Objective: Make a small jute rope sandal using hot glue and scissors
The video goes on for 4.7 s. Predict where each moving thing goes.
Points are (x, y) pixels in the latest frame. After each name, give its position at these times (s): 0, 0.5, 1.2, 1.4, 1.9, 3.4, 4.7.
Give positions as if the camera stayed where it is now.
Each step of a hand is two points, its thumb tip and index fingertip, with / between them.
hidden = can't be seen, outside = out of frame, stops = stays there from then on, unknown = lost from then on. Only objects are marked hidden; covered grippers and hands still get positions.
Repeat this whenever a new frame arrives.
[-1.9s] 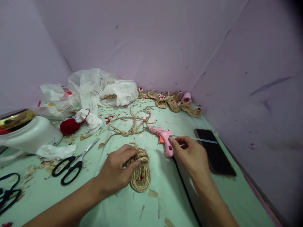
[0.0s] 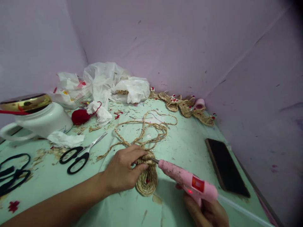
pink hot glue gun: hidden hidden (189, 181) (189, 181) (188, 181) (186, 130) (184, 133)

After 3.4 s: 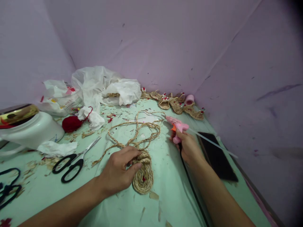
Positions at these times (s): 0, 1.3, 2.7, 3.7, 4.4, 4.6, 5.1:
small jute rope sandal: (143, 173) (143, 174) (150, 165) (152, 166) (143, 174) stops
loose braided jute rope: (135, 132) (135, 132) (135, 132) (135, 121) (137, 125) stops
left hand: (140, 162)/(143, 156) (139, 160)/(145, 158) (136, 157)/(130, 161) (119, 128)/(120, 121) (139, 162)/(144, 156) (139, 164)/(143, 160) (140, 164)/(143, 161)
right hand: (174, 129)/(175, 132) (150, 158)/(144, 157) (154, 166)/(159, 163) (157, 166)/(160, 163) (151, 169)/(153, 168) (154, 170)/(150, 164) (152, 162)/(148, 164)

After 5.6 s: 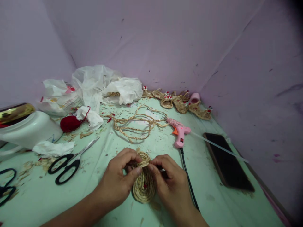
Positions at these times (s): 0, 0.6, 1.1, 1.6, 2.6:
right hand: (153, 165)/(150, 169) (154, 164)/(150, 166) (154, 161)/(148, 157) (150, 163)/(143, 159) (151, 162)/(146, 158)

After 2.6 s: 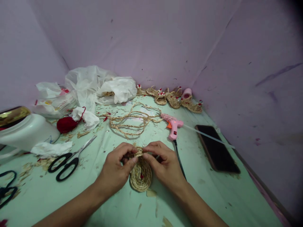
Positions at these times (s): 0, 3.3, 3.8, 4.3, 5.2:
pink hot glue gun: (173, 124) hidden hidden hidden (168, 131)

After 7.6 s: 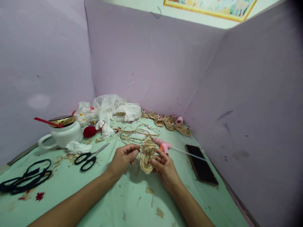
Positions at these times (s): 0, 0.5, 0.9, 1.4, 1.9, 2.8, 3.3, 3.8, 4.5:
small jute rope sandal: (147, 156) (147, 157) (143, 154) (133, 152) (135, 158) stops
pink hot glue gun: (164, 145) (164, 145) (164, 145) (162, 143) (173, 147) (158, 166) stops
left hand: (141, 151)/(140, 149) (142, 154)/(139, 154) (136, 151)/(134, 149) (128, 148)/(128, 147) (129, 156)/(132, 156) (131, 159)/(132, 158) stops
right hand: (151, 159)/(152, 149) (149, 159)/(151, 151) (152, 160)/(154, 152) (163, 149)/(166, 150) (167, 153)/(167, 150) (155, 171)/(151, 168) (154, 172)/(151, 166) (155, 173)/(153, 169) (154, 171)/(150, 164)

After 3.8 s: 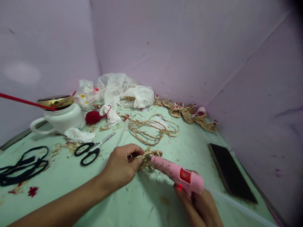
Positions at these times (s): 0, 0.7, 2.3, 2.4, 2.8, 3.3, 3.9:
right hand: (177, 186)/(172, 176) (177, 186)/(168, 170) unknown

